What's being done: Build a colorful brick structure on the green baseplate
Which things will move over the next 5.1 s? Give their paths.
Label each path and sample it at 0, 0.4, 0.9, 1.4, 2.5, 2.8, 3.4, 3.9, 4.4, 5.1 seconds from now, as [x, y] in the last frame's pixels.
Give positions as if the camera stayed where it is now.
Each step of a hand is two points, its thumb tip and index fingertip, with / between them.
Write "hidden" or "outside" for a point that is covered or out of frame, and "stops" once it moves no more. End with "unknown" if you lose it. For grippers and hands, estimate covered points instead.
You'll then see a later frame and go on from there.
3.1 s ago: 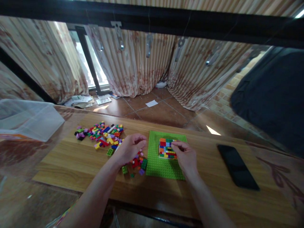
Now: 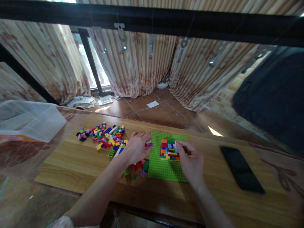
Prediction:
small white brick: hidden hidden [168, 146] [167, 147] [165, 145] [165, 146] [164, 147] [166, 156] [155, 143] [156, 144]
small lilac brick: hidden hidden hidden hidden hidden hidden hidden [182, 142] [177, 150] [174, 147]
small dark green brick: hidden hidden hidden hidden hidden [167, 146] [166, 148] [168, 157] [157, 145] [158, 145]
left hand: [151, 146]/[153, 142] [164, 152]/[170, 141] [166, 145]/[168, 149] [167, 147]/[166, 155] [166, 146]/[163, 152] [168, 148]/[164, 153] [169, 152]/[167, 154] [172, 160]/[167, 162] [160, 148]/[157, 150] [161, 149]/[157, 152]
right hand: [177, 145]/[175, 144] [166, 147]/[164, 146] [169, 146]/[167, 146] [167, 149]/[167, 144] [169, 148]/[166, 152] [166, 150]/[164, 153] [168, 150]/[166, 150] [183, 143]/[181, 143] [179, 149]/[178, 148] [175, 148]/[174, 148]

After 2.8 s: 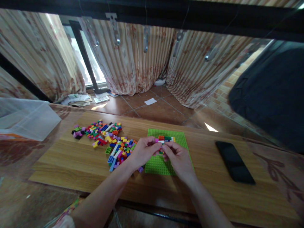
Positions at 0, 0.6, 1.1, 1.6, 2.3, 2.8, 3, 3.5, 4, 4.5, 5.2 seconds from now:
small white brick: [161, 142] [160, 143] [162, 151] [152, 140] [152, 141] [153, 142] [154, 142] [157, 145] [160, 147] [162, 146] [155, 142]
small lilac brick: hidden hidden [178, 138] [173, 145] [170, 143] [171, 142] [171, 142] hidden hidden hidden hidden
small dark green brick: [163, 142] [162, 144] [164, 153] [154, 141] [155, 142] [155, 143] [156, 144] [159, 147] [163, 148] [164, 148] [170, 144]
small magenta brick: [157, 140] hidden hidden hidden hidden hidden hidden [153, 146] [156, 148] [156, 148] [150, 143]
small white brick: hidden hidden hidden hidden hidden hidden hidden hidden [159, 148] [160, 148] [153, 143]
left hand: [164, 144]/[161, 149] [165, 147]/[163, 150] [168, 155]/[163, 158] [157, 144]/[154, 146] [157, 145]/[154, 148] [158, 146]/[154, 148] [159, 147]/[156, 149] [161, 150]/[159, 153] [164, 151]/[164, 153] [165, 151]/[165, 155] [160, 145]/[158, 149]
right hand: [163, 146]/[161, 149] [164, 146]/[162, 146] [179, 139]/[177, 139] [175, 144]/[174, 144] [171, 144]/[170, 144] [170, 144]/[172, 143] [170, 144]/[172, 143] [166, 146]/[163, 144] [165, 148]/[162, 149] [165, 148]/[163, 149] [172, 145]/[170, 145]

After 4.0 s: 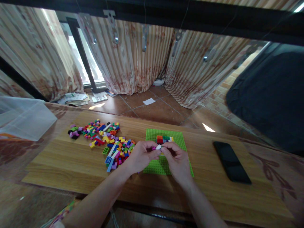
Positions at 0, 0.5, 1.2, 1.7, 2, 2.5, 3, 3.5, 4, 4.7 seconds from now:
small white brick: [159, 147] [160, 147] [153, 142] [151, 141] [152, 142] [151, 142] [152, 143] [154, 144] [159, 150] [176, 143]
small dark green brick: [161, 148] [163, 148] [169, 144] [168, 144] [168, 144] [167, 144] hidden hidden hidden hidden
small magenta brick: [154, 148] [154, 148] [148, 143] [147, 143] [147, 143] [146, 144] [147, 144] [149, 145] [154, 151] [153, 148]
small white brick: [157, 148] [158, 148] [151, 143] [150, 142] [150, 143] [150, 143] [151, 144] [152, 145] [158, 151] [157, 148]
left hand: [162, 151]/[163, 154] [164, 151]/[163, 155] [159, 146]/[156, 149] [157, 145]/[154, 149] [156, 146]/[154, 149] [156, 146]/[153, 148] [157, 147]/[154, 150] [158, 149]/[155, 152] [161, 154]/[162, 158] [162, 151]/[161, 155]
right hand: [163, 148]/[160, 149] [163, 148]/[161, 149] [170, 145]/[168, 145] [169, 145]/[168, 145] [168, 144]/[167, 144] [169, 145]/[166, 145] [169, 148]/[165, 145] [177, 145]/[173, 143] [161, 152]/[158, 150] [178, 145]/[175, 144]

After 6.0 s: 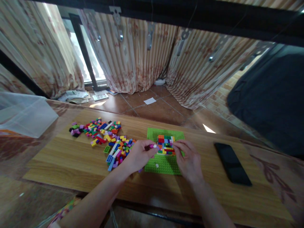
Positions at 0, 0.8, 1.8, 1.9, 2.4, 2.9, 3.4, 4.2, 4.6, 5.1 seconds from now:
small white brick: [157, 165] [158, 162] [170, 145] [170, 146] [170, 145] hidden hidden hidden hidden hidden
small magenta brick: [152, 146] [148, 143] [149, 143] [148, 143] [149, 144] [150, 144] [152, 145] [154, 149] [154, 149] [158, 147]
small white brick: [155, 146] [152, 143] [152, 143] [152, 142] [153, 144] [153, 144] [155, 145] [158, 149] [158, 149] [162, 148]
small purple brick: hidden hidden hidden hidden hidden hidden [158, 148] [160, 152] [171, 145] [187, 153]
left hand: [159, 150]/[158, 154] [155, 146]/[154, 150] [155, 147]/[155, 149] [155, 146]/[155, 150] [156, 147]/[155, 149] [156, 147]/[156, 150] [162, 150]/[160, 152] [164, 151]/[161, 157] [163, 149]/[161, 155] [166, 150]/[163, 147]
right hand: [175, 146]/[171, 145] [160, 163]/[157, 164] [172, 147]/[169, 145] [171, 146]/[170, 145] [170, 145]/[172, 142] [172, 146]/[174, 142] [162, 152]/[158, 146] [163, 154]/[158, 150] [172, 149]/[170, 145] [186, 144]/[182, 147]

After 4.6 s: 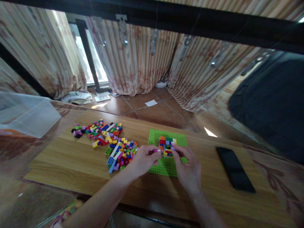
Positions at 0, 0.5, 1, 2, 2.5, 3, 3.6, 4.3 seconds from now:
small magenta brick: [155, 151] [160, 150] [163, 153] [160, 153] hidden hidden hidden [161, 152]
small white brick: [159, 151] [163, 151] [167, 153] [171, 147] [171, 147] [171, 147] [171, 147] hidden
small purple brick: [172, 148] [189, 157] hidden hidden hidden hidden hidden [184, 145]
left hand: [165, 152]/[162, 158] [167, 153]/[165, 149] [171, 157]/[166, 156] [165, 157]/[166, 150] [166, 159]/[168, 148] [166, 160]/[168, 148] [165, 160]/[166, 148] [165, 155]/[166, 149]
right hand: [174, 152]/[172, 148] [188, 147]/[184, 150] [167, 154]/[165, 155] [172, 147]/[171, 146] [171, 148]/[170, 146] [170, 147]/[173, 146] [170, 147]/[171, 147] [185, 142]/[185, 139]

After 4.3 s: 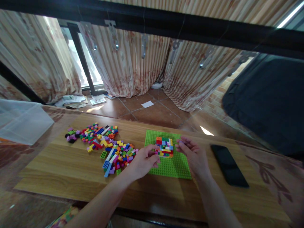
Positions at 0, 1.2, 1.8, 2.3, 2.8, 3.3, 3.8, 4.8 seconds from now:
small magenta brick: [156, 153] [152, 148] [152, 148] [154, 149] [154, 150] [154, 151] [155, 152] [140, 137]
small purple brick: [179, 145] [173, 143] [178, 143] [175, 151] [172, 150] [171, 150] [170, 148] hidden
left hand: [161, 156]/[161, 150] [156, 151]/[155, 149] [157, 151]/[156, 151] [158, 152]/[157, 152] [157, 153]/[157, 153] [158, 154]/[158, 154] [158, 155]/[159, 155] [143, 140]/[145, 139]
right hand: [179, 142]/[180, 139] [174, 145]/[172, 144] [179, 143]/[176, 140] [176, 152]/[174, 150] [171, 152]/[171, 151] [170, 151]/[171, 151] [171, 150]/[170, 151] [152, 168]/[149, 168]

